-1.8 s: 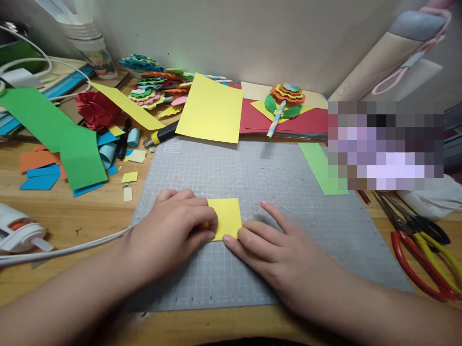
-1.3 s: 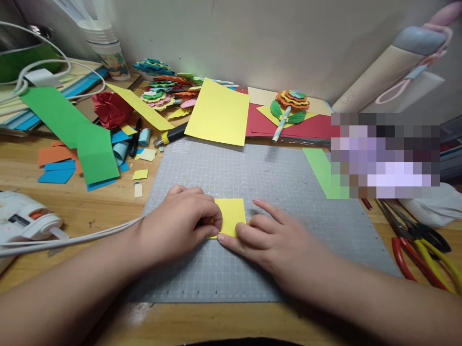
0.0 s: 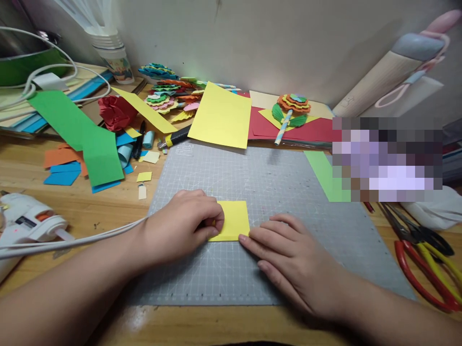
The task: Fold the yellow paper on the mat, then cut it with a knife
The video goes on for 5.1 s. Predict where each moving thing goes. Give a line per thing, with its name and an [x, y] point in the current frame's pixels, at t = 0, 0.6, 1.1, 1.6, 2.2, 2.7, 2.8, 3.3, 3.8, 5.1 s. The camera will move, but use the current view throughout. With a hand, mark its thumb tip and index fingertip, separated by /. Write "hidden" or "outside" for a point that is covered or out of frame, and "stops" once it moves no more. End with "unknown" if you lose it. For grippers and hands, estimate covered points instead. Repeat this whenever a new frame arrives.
small folded yellow paper square: [229, 221] [230, 220] [230, 220] [230, 211] [242, 239] [262, 303] [261, 306] [259, 292] [253, 262] [255, 267]
left hand: [214, 225]/[215, 234] [232, 230]/[228, 234] [236, 235]/[230, 241] [233, 228]/[227, 234] [245, 247]/[245, 250] [255, 280]/[236, 297] [253, 282]/[233, 297] [254, 268]/[240, 286] [249, 264]/[245, 277] [247, 273]/[266, 286]
right hand: [263, 262]/[241, 244] [258, 274]/[243, 269] [253, 243]/[240, 229] [247, 240]/[239, 225] [269, 244]/[256, 246] [266, 277]/[266, 294] [264, 278]/[265, 297] [261, 270]/[274, 292] [260, 259]/[258, 269] [285, 283]/[274, 286]

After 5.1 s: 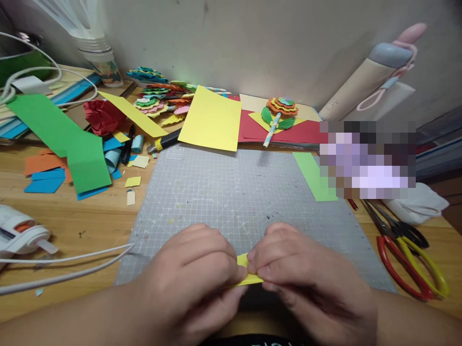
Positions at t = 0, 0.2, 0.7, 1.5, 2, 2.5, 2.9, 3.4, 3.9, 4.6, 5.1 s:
small folded yellow paper square: [240, 271] [239, 274] [231, 304] [234, 309] [229, 267] [246, 288] [240, 296] [237, 300] [226, 262] [219, 232] [217, 232]
left hand: [233, 277]/[251, 289] [236, 278]/[255, 289] [255, 281]/[234, 282] [263, 283]/[236, 287] [241, 234]/[227, 247] [243, 265]/[231, 282] [238, 265]/[218, 286] [239, 268]/[210, 287] [235, 227]/[222, 237] [233, 259]/[242, 255] [227, 250]/[227, 254]
right hand: [268, 284]/[255, 289] [270, 285]/[265, 295] [257, 311]/[279, 311] [249, 283]/[274, 298] [252, 258]/[265, 279] [251, 256]/[255, 268] [250, 267]/[258, 283] [250, 273]/[257, 286] [255, 251]/[258, 274] [237, 236]/[253, 258] [241, 232]/[244, 246]

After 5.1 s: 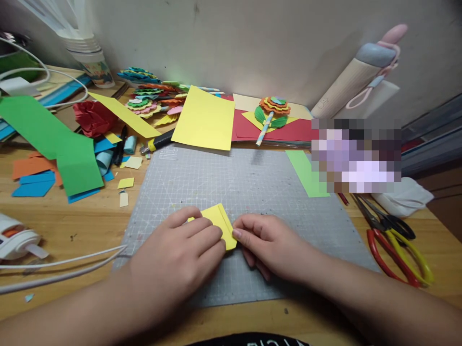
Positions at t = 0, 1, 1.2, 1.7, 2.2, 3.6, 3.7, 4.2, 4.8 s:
small folded yellow paper square: [211, 231] [203, 229] stops
left hand: [220, 248]/[221, 252] [221, 247]/[218, 255] [223, 245]/[219, 255] [219, 246]/[219, 252] [215, 238]/[215, 246] [219, 241]/[216, 249] [214, 246]/[216, 247] [215, 249]/[206, 257] [214, 238]/[212, 247]
right hand: [235, 230]/[237, 244] [251, 251]/[222, 243] [250, 252]/[222, 244] [249, 252]/[220, 243] [252, 251]/[221, 244] [250, 257]/[220, 247] [249, 256]/[220, 247] [250, 257]/[220, 247] [253, 256]/[223, 247]

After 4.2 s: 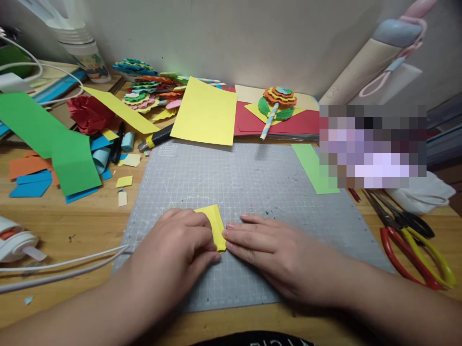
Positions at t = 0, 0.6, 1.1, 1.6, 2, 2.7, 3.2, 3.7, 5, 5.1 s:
left hand: [218, 249]/[208, 258] [216, 238]/[214, 247] [217, 238]/[213, 249] [217, 237]/[215, 248] [216, 239]/[215, 248] [210, 243]/[199, 252] [203, 241]/[194, 252] [200, 244]/[181, 251] [190, 275]/[200, 259] [189, 281]/[203, 264]
right hand: [254, 258]/[223, 248] [258, 257]/[226, 248] [254, 259]/[224, 248] [254, 261]/[224, 249] [253, 259]/[222, 250] [250, 261]/[218, 253] [251, 266]/[218, 253] [246, 264]/[217, 253] stops

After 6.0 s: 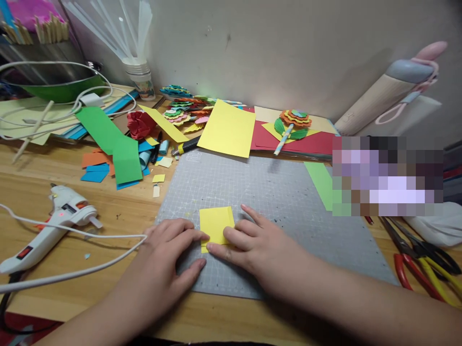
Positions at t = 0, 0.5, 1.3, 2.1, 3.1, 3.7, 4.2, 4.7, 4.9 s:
small folded yellow paper square: [217, 230] [217, 231] [217, 232] [225, 226] [265, 269] [258, 239] [263, 250] stops
left hand: [196, 255]/[206, 240] [197, 256]/[211, 243] [198, 256]/[211, 247] [225, 241]/[225, 247] [267, 237]/[257, 246] [252, 215]/[244, 227] [257, 226]/[251, 235] [257, 225]/[257, 222] [260, 228]/[256, 229]
right hand: [232, 261]/[210, 248] [228, 259]/[209, 249] [264, 251]/[235, 244] [254, 242]/[244, 238] [262, 234]/[272, 245] [263, 230]/[254, 220] [264, 227]/[253, 218] [263, 225]/[263, 236] [260, 228]/[263, 242]

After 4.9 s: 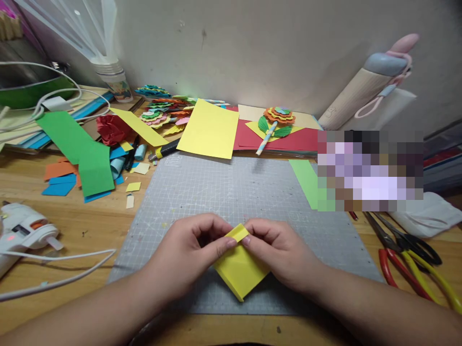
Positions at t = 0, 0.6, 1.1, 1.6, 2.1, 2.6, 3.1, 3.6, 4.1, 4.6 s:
small folded yellow paper square: [241, 262] [239, 272] [241, 276] [241, 286] [242, 299] [243, 271] [242, 262] [238, 261] [235, 224] [230, 219]
left hand: [237, 240]/[235, 240] [238, 244]/[231, 254] [239, 247]/[230, 258] [245, 255]/[230, 262] [241, 267]/[224, 282] [238, 247]/[223, 261] [230, 232]/[222, 247] [229, 231]/[220, 247] [218, 230]/[223, 233] [218, 237]/[219, 244]
right hand: [237, 240]/[242, 254] [235, 247]/[241, 263] [237, 248]/[246, 266] [237, 252]/[257, 269] [238, 265]/[256, 282] [240, 246]/[254, 259] [243, 239]/[255, 253] [245, 239]/[259, 255] [257, 234]/[253, 241] [241, 236]/[240, 244]

